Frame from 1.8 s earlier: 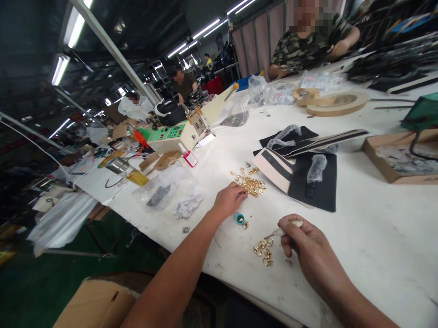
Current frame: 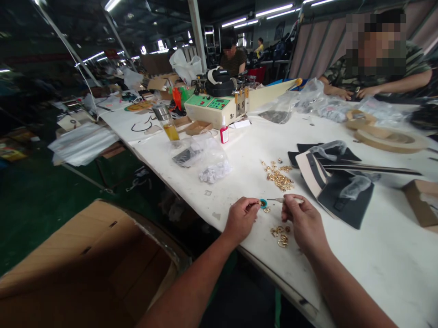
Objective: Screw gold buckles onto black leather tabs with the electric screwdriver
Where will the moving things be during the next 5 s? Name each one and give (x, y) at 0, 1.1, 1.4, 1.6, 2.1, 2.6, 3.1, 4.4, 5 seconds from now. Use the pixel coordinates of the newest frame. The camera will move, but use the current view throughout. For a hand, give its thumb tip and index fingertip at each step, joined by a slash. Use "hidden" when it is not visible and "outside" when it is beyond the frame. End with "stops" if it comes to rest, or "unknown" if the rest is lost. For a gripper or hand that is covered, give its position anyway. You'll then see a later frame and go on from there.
thin white-handled applicator tool: (284, 200) (283, 203) (289, 203) (301, 199) (307, 196) (305, 197) (283, 211) (274, 213) (293, 209)
small gold buckle piece: (259, 202) (263, 204) (265, 206) (273, 217) hidden hidden hidden hidden hidden
small gold buckle piece: hidden hidden hidden hidden hidden (261, 177) (257, 213) (257, 215) (261, 213)
left hand: (259, 205)/(261, 203) (262, 207)/(264, 204) (264, 209)/(267, 207) (269, 217)/(272, 204) (269, 177)/(270, 175) (260, 180)/(263, 177) (259, 216)/(260, 212) (258, 218)/(262, 215) (262, 214)/(264, 212)
right hand: (285, 196)/(284, 199) (283, 198)/(281, 204) (290, 195)/(289, 203) (304, 191)/(302, 198) (310, 189)/(305, 196) (309, 189)/(304, 196) (284, 205)/(280, 210) (270, 211)/(271, 213) (294, 203)/(288, 210)

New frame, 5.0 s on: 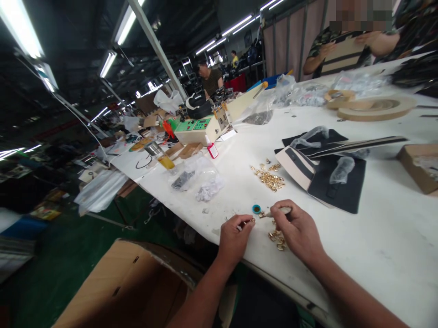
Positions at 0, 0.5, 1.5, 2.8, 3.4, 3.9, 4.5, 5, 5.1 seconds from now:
thin white-handled applicator tool: (275, 212) (263, 213) (211, 231) (226, 224) (226, 224) (225, 226) (208, 245) (239, 230) (251, 223)
crumpled white rag: (209, 190) (209, 190) (200, 195) (360, 296) (383, 320) (361, 304) (234, 223) (209, 204) (209, 204)
left hand: (252, 223)/(255, 220) (255, 221)/(262, 222) (211, 228)/(216, 239) (229, 220)/(229, 222) (229, 220)/(228, 222) (226, 223)/(227, 226) (208, 241)/(215, 247) (237, 227)/(244, 233) (249, 222)/(256, 232)
right hand: (272, 206)/(273, 213) (262, 218)/(266, 215) (199, 199)/(201, 195) (374, 313)/(369, 313) outside/(376, 325) (362, 313)/(358, 317) (233, 227)/(232, 227) (237, 241)/(236, 226) (248, 231)/(247, 219)

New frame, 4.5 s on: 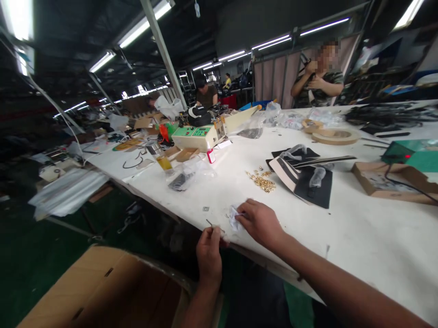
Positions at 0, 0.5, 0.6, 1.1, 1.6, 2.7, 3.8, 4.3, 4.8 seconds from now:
thin white-handled applicator tool: (217, 231) (247, 214) (257, 208) (304, 183) (304, 184) (298, 192) (273, 201) (265, 202) (268, 201)
crumpled white rag: (234, 218) (211, 201) stops
small gold buckle piece: hidden hidden hidden hidden (272, 180) (267, 207) (247, 209) stops
left hand: (218, 227)/(222, 234) (246, 210)/(250, 218) (256, 206)/(260, 216) (271, 187)/(271, 183) (270, 183)/(272, 184) (265, 192)/(263, 198) (252, 210)/(247, 208) stops
right hand: (239, 215)/(238, 216) (247, 221)/(243, 212) (256, 212)/(252, 207) (310, 183)/(305, 184) (310, 180)/(300, 184) (303, 187)/(294, 190) (272, 200)/(269, 199) (261, 202)/(260, 202) (269, 195)/(267, 200)

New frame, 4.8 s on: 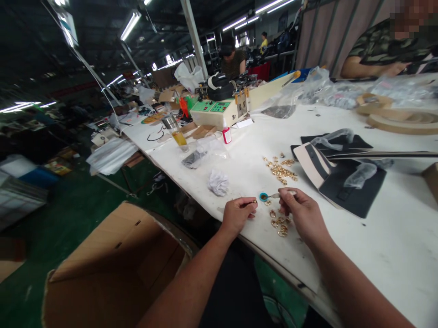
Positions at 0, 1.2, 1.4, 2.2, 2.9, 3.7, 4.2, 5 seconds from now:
thin white-handled applicator tool: (279, 195) (274, 198) (275, 198) (316, 182) (325, 178) (285, 193) (274, 200) (273, 201)
left hand: (260, 203)/(256, 199) (261, 206)/(259, 202) (261, 206)/(259, 202) (275, 193)/(277, 186) (287, 181)/(288, 182) (257, 203)/(255, 200) (259, 209)/(255, 201) (260, 210)/(256, 205)
right hand: (281, 189)/(278, 193) (275, 192)/(273, 198) (275, 193)/(272, 198) (323, 175)/(317, 180) (332, 170)/(324, 176) (286, 188)/(280, 194) (275, 194)/(272, 199) (273, 195)/(271, 201)

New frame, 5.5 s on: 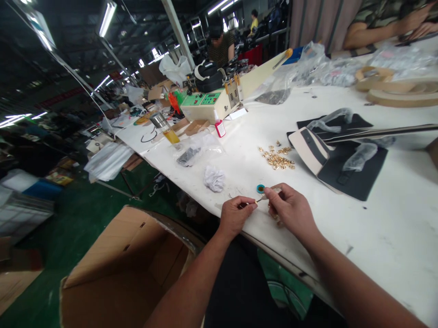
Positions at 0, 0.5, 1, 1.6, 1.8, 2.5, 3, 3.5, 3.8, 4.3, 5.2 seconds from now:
thin white-handled applicator tool: (268, 195) (305, 174) (315, 169) (313, 169) (309, 170) (272, 185) (274, 183) (271, 186) (270, 187) (280, 183) (320, 165)
small gold buckle piece: hidden hidden hidden hidden (272, 159) (250, 190) (254, 192) (255, 192) (255, 192) (261, 196) hidden
left hand: (256, 205)/(255, 202) (263, 205)/(263, 203) (276, 168)/(278, 166) (274, 165)/(277, 166) (271, 162)/(278, 160) (252, 188)/(251, 190) (253, 193)/(254, 191) (254, 194)/(256, 192) (255, 194)/(256, 192) (259, 198)/(263, 198) (287, 164)/(281, 167)
right hand: (264, 188)/(268, 198) (313, 164)/(305, 174) (323, 158)/(315, 169) (321, 157)/(312, 169) (316, 159)/(308, 172) (267, 184)/(267, 185) (275, 177)/(273, 184) (271, 181)/(270, 186) (270, 182)/(270, 187) (283, 172)/(281, 187) (328, 156)/(319, 166)

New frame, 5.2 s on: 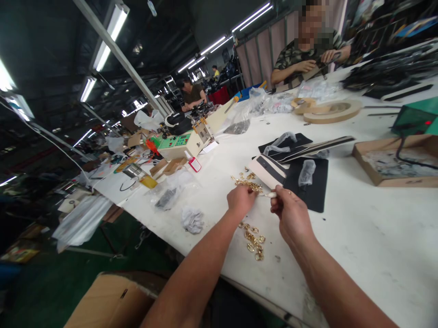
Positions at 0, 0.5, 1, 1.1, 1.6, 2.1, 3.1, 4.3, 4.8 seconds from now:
thin white-handled applicator tool: (274, 194) (260, 201) (246, 217) (245, 217) (242, 216) (237, 221) (246, 213) (280, 187) (248, 214)
small gold buckle piece: hidden (238, 197) (222, 223) (222, 224) (227, 225) (226, 226) (237, 232) hidden hidden
left hand: (257, 192)/(254, 195) (239, 198)/(237, 198) (223, 225)/(221, 224) (224, 226)/(222, 225) (228, 230)/(224, 227) (228, 230)/(224, 227) (235, 235)/(232, 234) (261, 192)/(264, 191) (229, 224)/(232, 221)
right hand: (276, 186)/(274, 194) (260, 192)/(260, 202) (239, 218)/(242, 220) (239, 216)/(243, 218) (239, 213)/(242, 214) (234, 217)/(238, 218) (243, 207)/(246, 212) (282, 180)/(279, 185) (246, 208)/(248, 214)

